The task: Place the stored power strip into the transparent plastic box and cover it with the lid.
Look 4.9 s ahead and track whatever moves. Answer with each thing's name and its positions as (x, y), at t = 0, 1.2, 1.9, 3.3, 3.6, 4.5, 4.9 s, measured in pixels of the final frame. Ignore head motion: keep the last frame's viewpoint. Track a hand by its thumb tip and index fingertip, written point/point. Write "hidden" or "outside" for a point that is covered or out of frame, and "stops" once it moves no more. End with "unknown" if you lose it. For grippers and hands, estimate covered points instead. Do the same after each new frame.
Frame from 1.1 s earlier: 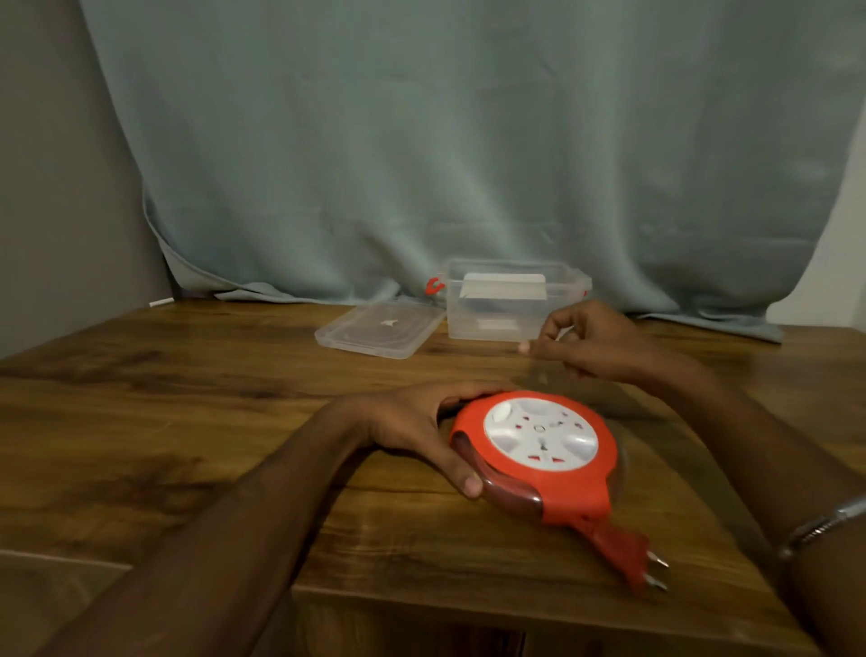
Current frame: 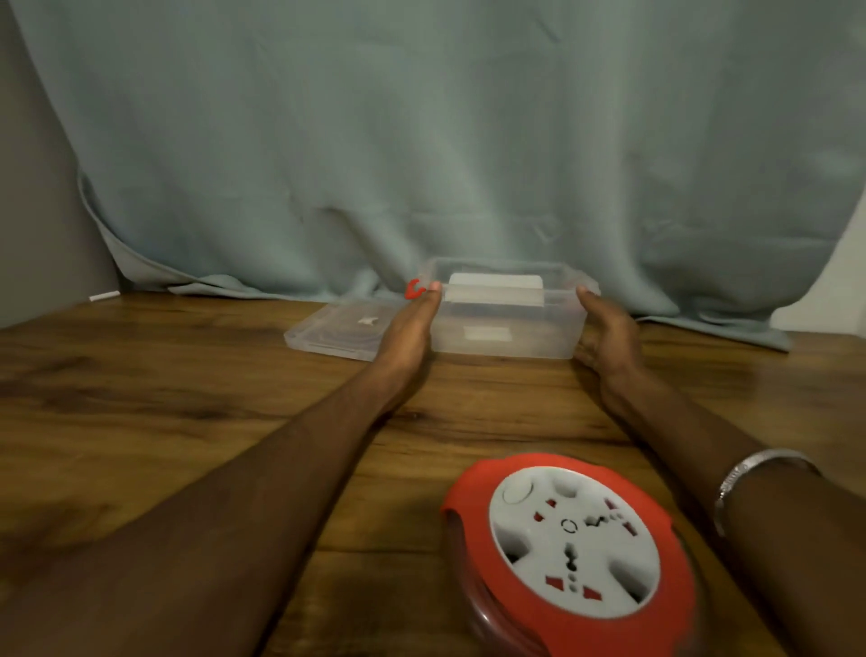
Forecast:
round red and white power strip reel: (571, 555) (546, 512) (622, 224) (512, 390) stops
transparent plastic box: (505, 310) (536, 389) (538, 394) (540, 394) (535, 394) (524, 388) (533, 391)
transparent plastic lid: (355, 326) (355, 326) (355, 326) (355, 326) (355, 326) (381, 279) (418, 152)
left hand: (433, 278)/(437, 296) (431, 377)/(402, 328) (438, 380)/(416, 325) (447, 379)/(422, 335) (431, 361)/(418, 329) (368, 289)/(366, 287) (308, 35)/(328, 70)
right hand: (576, 289)/(569, 298) (562, 531)/(596, 533) (672, 123)/(667, 66) (668, 289)/(656, 305) (670, 319)/(657, 316) (675, 331)/(661, 332) (760, 334)/(713, 325)

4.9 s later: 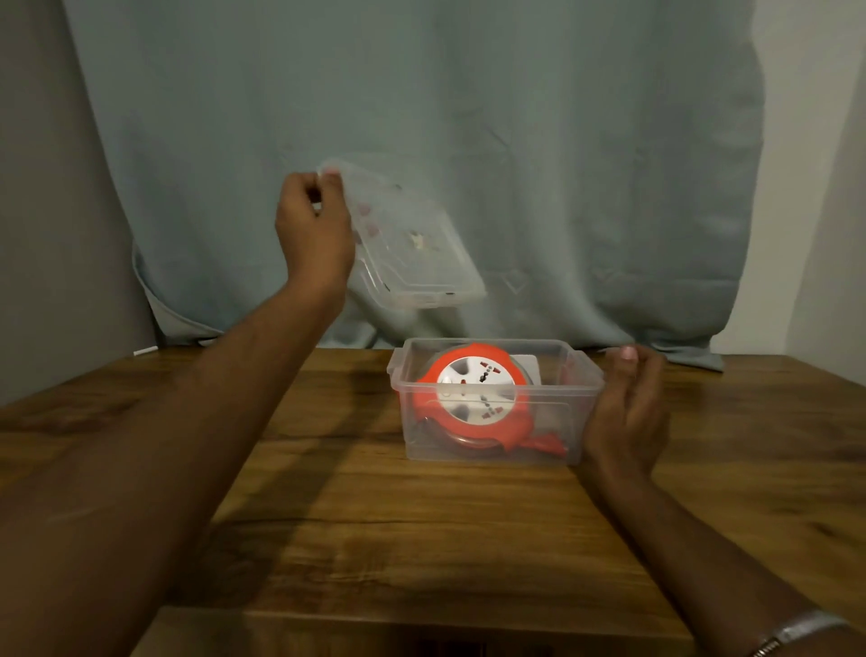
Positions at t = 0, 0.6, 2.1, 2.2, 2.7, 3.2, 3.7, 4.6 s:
transparent plastic lid: (403, 238) (483, 356) (496, 362) (496, 361) (498, 362) (498, 361) (493, 359) (489, 359)
left hand: (330, 174)/(342, 193) (413, 326)/(405, 341) (514, 347)/(492, 335) (514, 354)/(492, 339) (512, 355)/(491, 340) (506, 335)/(492, 327) (429, 367)/(430, 391) (413, 373)/(406, 364)
right hand: (636, 351)/(619, 349) (602, 350)/(579, 352) (589, 351)/(584, 354) (583, 351)/(576, 360) (563, 372)/(575, 356) (580, 359)/(586, 337) (579, 360)/(592, 347) (567, 395)/(572, 363)

